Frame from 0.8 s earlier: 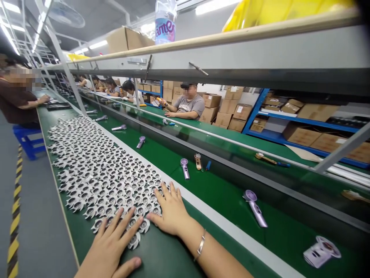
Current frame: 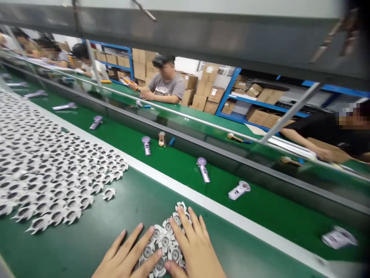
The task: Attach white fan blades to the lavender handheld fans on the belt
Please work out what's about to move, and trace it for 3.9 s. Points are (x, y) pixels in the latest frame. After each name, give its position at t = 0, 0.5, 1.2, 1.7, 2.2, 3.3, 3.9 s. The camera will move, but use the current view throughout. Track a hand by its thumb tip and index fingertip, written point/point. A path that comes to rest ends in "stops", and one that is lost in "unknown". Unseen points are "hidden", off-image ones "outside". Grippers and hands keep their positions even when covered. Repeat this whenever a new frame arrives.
lavender handheld fan: (239, 190) (239, 190) (220, 186) (221, 189) (241, 241) (263, 248) (280, 255)
bunch of white fan blades: (164, 246) (214, 265) stops
white fan blade: hidden (233, 245) (264, 265) (282, 260) (293, 275) outside outside
left hand: outside/(163, 251) (213, 237)/(213, 207) (232, 193)/(226, 189) (245, 203)/(240, 202) (266, 253)/(294, 258) (266, 254)/(299, 260) (263, 249)/(300, 258)
right hand: (167, 265)/(168, 221) (262, 277)/(254, 250) outside/(253, 261) (267, 264)/(261, 246) outside/(272, 271) (281, 276)/outside outside/(288, 270)

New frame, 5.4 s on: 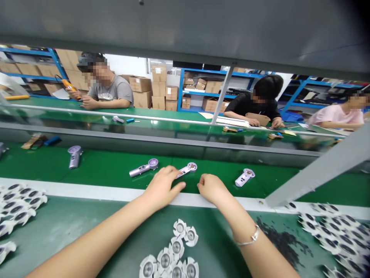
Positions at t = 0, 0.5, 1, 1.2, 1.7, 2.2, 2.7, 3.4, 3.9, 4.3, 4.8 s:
lavender handheld fan: (186, 169) (171, 167) (158, 181) (157, 184) (156, 184) (148, 183) (153, 186) (153, 190) (143, 169) (139, 170) (120, 171)
lavender handheld fan: (245, 178) (245, 178) (245, 178) (245, 178) (245, 178) (245, 178) (245, 178) (245, 178) (245, 178) (245, 178) (169, 171)
white fan blade: (180, 228) (180, 228) (180, 228) (176, 228) (175, 203) (173, 194) (178, 193) (182, 196) (162, 165) hidden hidden
left hand: (184, 184)/(183, 174) (172, 172)/(169, 168) (161, 188)/(161, 185) (159, 193)/(159, 189) (163, 194)/(163, 189) (163, 190)/(164, 193) (162, 195)/(165, 194) (158, 199)/(166, 189) (152, 175)/(151, 166) (150, 169)/(143, 158) (172, 176)/(170, 172)
right hand: (196, 184)/(199, 186) (193, 220)/(186, 224) (188, 223)/(184, 226) (186, 219)/(183, 223) (178, 201)/(177, 203) (169, 188)/(170, 191) (175, 193)/(176, 188) (174, 189)/(180, 184) (185, 200)/(182, 196) (198, 231)/(189, 234) (197, 235)/(189, 239)

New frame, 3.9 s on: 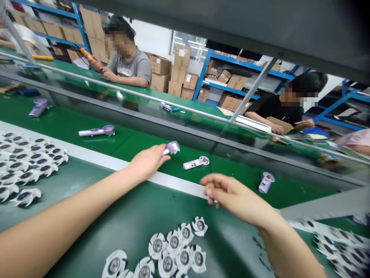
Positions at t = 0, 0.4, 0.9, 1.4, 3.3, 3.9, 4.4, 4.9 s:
lavender handheld fan: (170, 149) (164, 149) (149, 145) stops
lavender handheld fan: (197, 163) (197, 163) (188, 158) (211, 162) (184, 146) (157, 148) stops
lavender handheld fan: (266, 182) (266, 182) (266, 182) (266, 182) (266, 182) (266, 182) (183, 166) (188, 167)
white fan blade: (199, 226) (199, 228) (198, 230) (217, 184) (190, 148) hidden hidden hidden
left hand: (168, 158)/(167, 149) (166, 152)/(160, 140) (185, 164)/(183, 159) (205, 166)/(206, 162) (184, 152)/(186, 143) (201, 182)/(203, 169) (193, 171)/(183, 161) (191, 169)/(186, 164)
right hand: (204, 190)/(199, 186) (210, 222)/(200, 223) (208, 226)/(199, 228) (222, 185)/(221, 186) (222, 182)/(222, 177) (199, 221)/(183, 220) unknown

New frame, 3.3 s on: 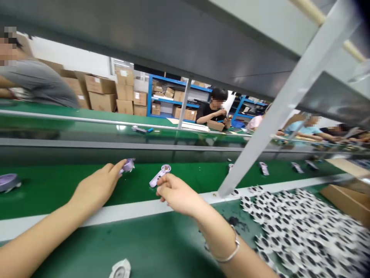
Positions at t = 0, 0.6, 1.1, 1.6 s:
lavender handheld fan: (127, 166) (93, 179) stops
lavender handheld fan: (160, 175) (160, 175) (131, 185) (135, 183)
left hand: (119, 174)/(124, 162) (143, 200)/(146, 184) (133, 191)/(126, 184) (133, 190)/(129, 185)
right hand: (157, 192)/(157, 187) (133, 252)/(115, 262) unknown

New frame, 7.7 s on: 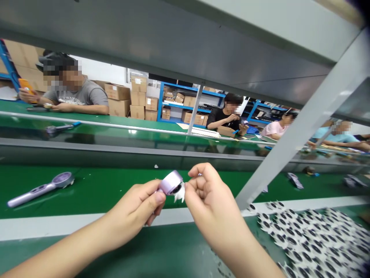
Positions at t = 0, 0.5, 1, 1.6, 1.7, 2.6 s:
lavender handheld fan: (169, 184) hidden hidden (129, 188) stops
lavender handheld fan: hidden (184, 176) (184, 176) (184, 176) (184, 176) (170, 192)

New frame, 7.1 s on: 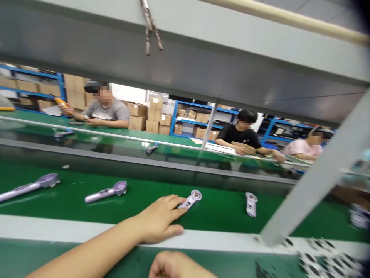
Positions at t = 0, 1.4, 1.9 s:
left hand: (181, 230)/(190, 208) (186, 206)/(185, 210) (185, 209)/(185, 213)
right hand: outside (203, 197)/(206, 195) (204, 199)/(208, 195)

